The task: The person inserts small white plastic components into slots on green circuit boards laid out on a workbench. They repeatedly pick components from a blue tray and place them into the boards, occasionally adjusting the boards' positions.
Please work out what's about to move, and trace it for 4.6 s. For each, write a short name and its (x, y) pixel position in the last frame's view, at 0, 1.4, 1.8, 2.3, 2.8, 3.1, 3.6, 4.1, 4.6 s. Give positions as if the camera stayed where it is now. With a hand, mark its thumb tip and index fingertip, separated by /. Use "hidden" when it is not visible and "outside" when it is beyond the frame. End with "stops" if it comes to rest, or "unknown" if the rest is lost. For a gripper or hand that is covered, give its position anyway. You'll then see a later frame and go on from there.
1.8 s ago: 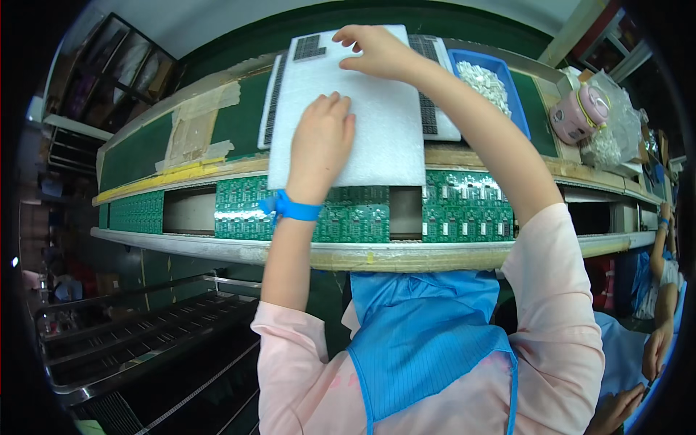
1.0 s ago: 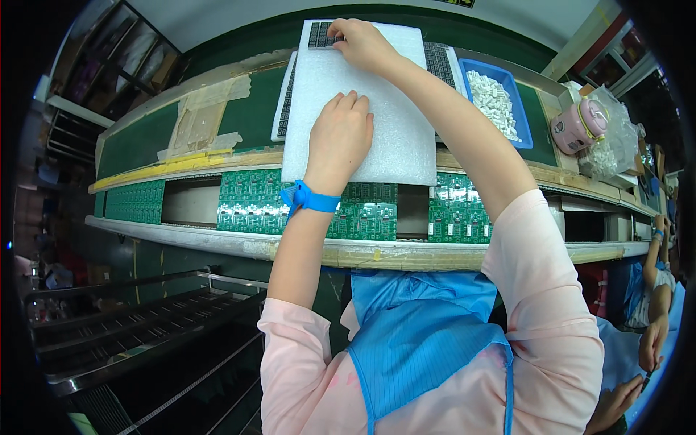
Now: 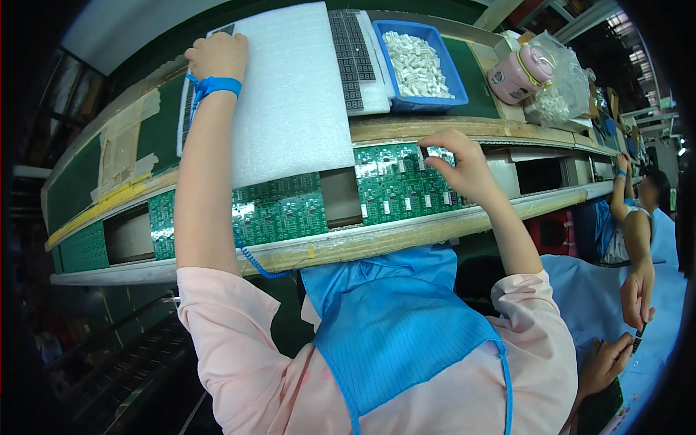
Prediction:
black seven-segment display module: (424, 153) (432, 162) stops
left hand: (235, 37)/(215, 45) (219, 37)/(196, 42) (225, 41)/(212, 45) (220, 52)/(209, 48) (225, 40)/(204, 42) (226, 43)/(207, 39) (401, 205)/(391, 182) (398, 224)/(383, 194) (398, 224)/(383, 195)
right hand: (430, 161)/(423, 144) (436, 171)/(433, 154) (435, 171)/(437, 153) (435, 171)/(436, 154) (434, 172)/(435, 156) (435, 171)/(436, 155) (437, 176)/(433, 165) stops

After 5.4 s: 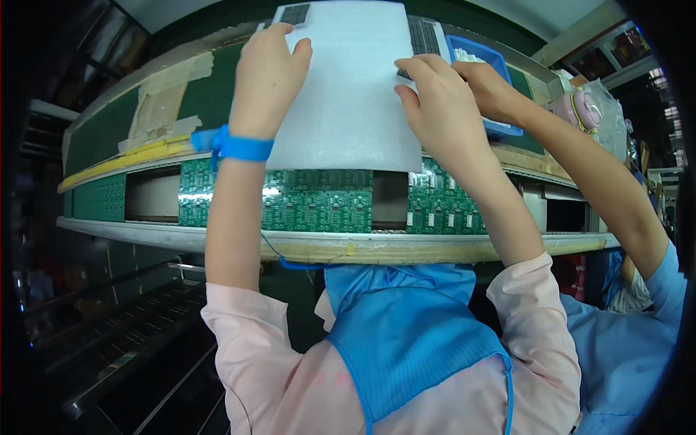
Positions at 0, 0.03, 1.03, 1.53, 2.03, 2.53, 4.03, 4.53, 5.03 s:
black seven-segment display module: (405, 74) (405, 74) (429, 176) (490, 195) (480, 220) (478, 220) (474, 218) (475, 219) (491, 216)
left hand: (311, 47)/(289, 33) (307, 40)/(281, 27) (303, 22)/(286, 28) (291, 21)/(264, 25) (281, 21)/(265, 18) (286, 21)/(271, 22) (294, 19)/(274, 19) (302, 18)/(275, 15) (454, 186)/(462, 156)
right hand: (404, 96)/(407, 84) (399, 85)/(404, 72) (441, 192)/(429, 170) (486, 213)/(486, 194) (480, 229)/(483, 211) (478, 230)/(479, 214) (479, 229)/(482, 227) (478, 230)/(480, 227) (498, 206)/(499, 196)

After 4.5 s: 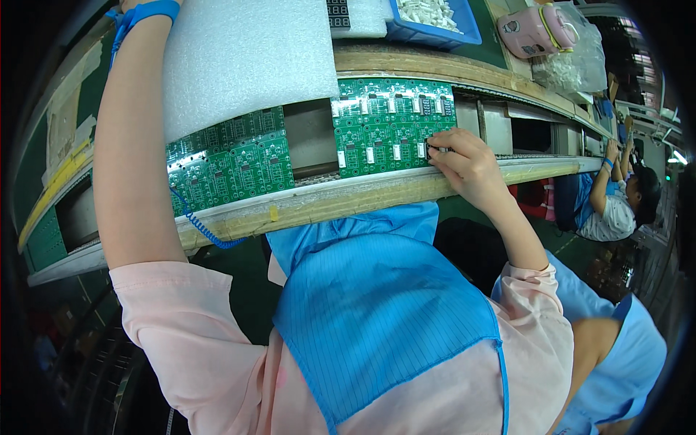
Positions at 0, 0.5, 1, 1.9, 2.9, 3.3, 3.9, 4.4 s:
black seven-segment display module: (431, 150) (454, 147) (425, 154) (422, 149) stops
left hand: outside (393, 110)/(401, 68) (403, 164)/(412, 149) (393, 159)/(407, 150) (386, 165)/(402, 153) stops
right hand: (436, 159)/(437, 156) (457, 128)/(457, 116) (428, 118)/(420, 108) (427, 119)/(422, 108) (425, 123)/(421, 118) stops

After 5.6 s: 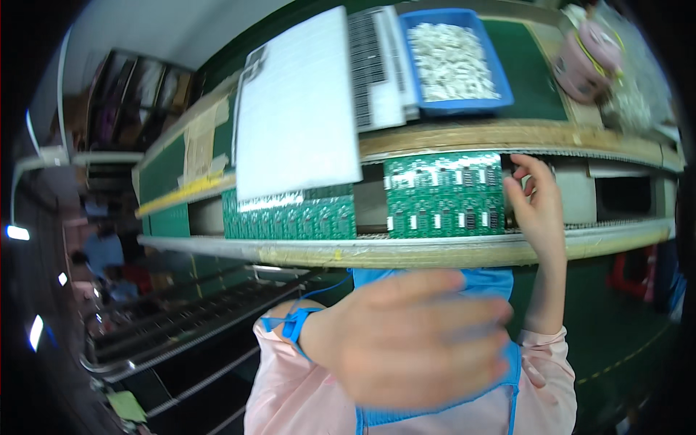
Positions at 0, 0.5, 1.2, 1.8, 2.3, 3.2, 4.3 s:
black seven-segment display module: hidden hidden (277, 61) (465, 96) (453, 179) stops
black seven-segment display module: hidden hidden (267, 68) (233, 94) hidden hidden hidden
left hand: (456, 352)/(493, 348) (388, 423)/outside (264, 78)/(266, 67) (253, 106)/(245, 85) (416, 218)/(424, 197) (422, 218)/(427, 195) (424, 218)/(428, 194)
right hand: (505, 182)/(510, 158) (288, 61)/(281, 46) (279, 61)/(277, 59) (474, 105)/(462, 83) (459, 193)/(458, 185) (464, 186)/(460, 169) (464, 185)/(467, 175)

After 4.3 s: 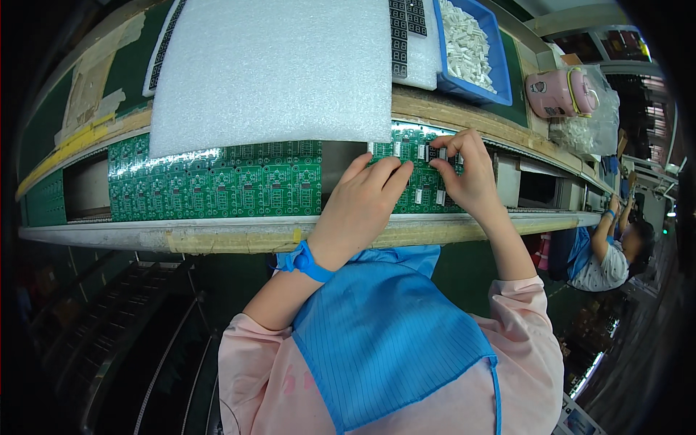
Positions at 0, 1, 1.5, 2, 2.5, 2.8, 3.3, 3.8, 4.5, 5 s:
black seven-segment display module: (433, 153) (425, 151) (416, 150) (415, 150) (430, 153) stops
black seven-segment display module: hidden (396, 173) (394, 175) (392, 177) (389, 179) (394, 179) (446, 207) (426, 195) stops
black seven-segment display module: hidden hidden hidden hidden hidden hidden (410, 219) (403, 191) hidden hidden
left hand: (397, 189)/(408, 165) (396, 190)/(406, 171) (406, 164)/(414, 152) (403, 162)/(409, 155) (370, 187)/(390, 165) (376, 187)/(391, 166) (404, 225)/(418, 208) (401, 206)/(404, 196) stops
right hand: (436, 161)/(450, 153) (458, 164)/(462, 149) (453, 178)/(456, 157) (452, 177)/(453, 159) (448, 188)/(453, 171) (401, 191)/(402, 171) (437, 215)/(440, 198) (425, 205)/(424, 185) (427, 205)/(443, 196) (428, 204)/(448, 199)

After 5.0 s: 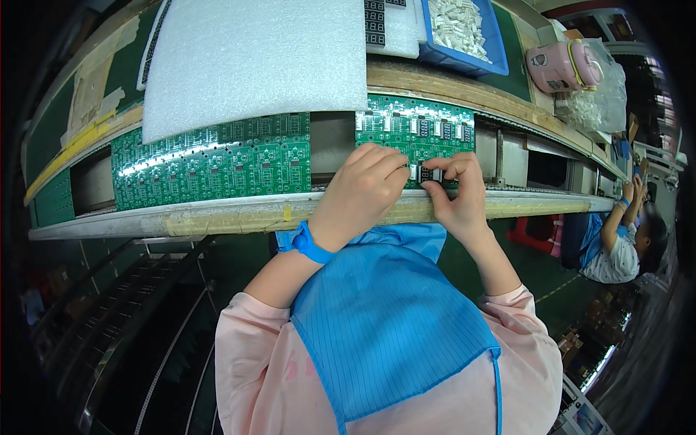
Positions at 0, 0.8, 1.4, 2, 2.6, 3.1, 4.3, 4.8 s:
black seven-segment display module: (427, 173) (428, 172) (422, 173) (424, 173) (424, 173) (424, 173) (404, 172) (428, 171)
black seven-segment display module: hidden hidden (401, 168) (388, 171) (379, 172) (379, 172) (381, 169) (404, 169)
left hand: (402, 182)/(402, 172) (401, 182)/(403, 173) (394, 181)/(398, 172) (371, 183)/(378, 178) (361, 185)/(369, 179) (360, 183)/(369, 177) (374, 171)/(382, 144) (312, 96)/(334, 41)
right hand: (427, 182)/(447, 176) (432, 183)/(425, 172) (427, 187)/(422, 173) (439, 176)/(445, 162) (439, 171)/(450, 154) unknown

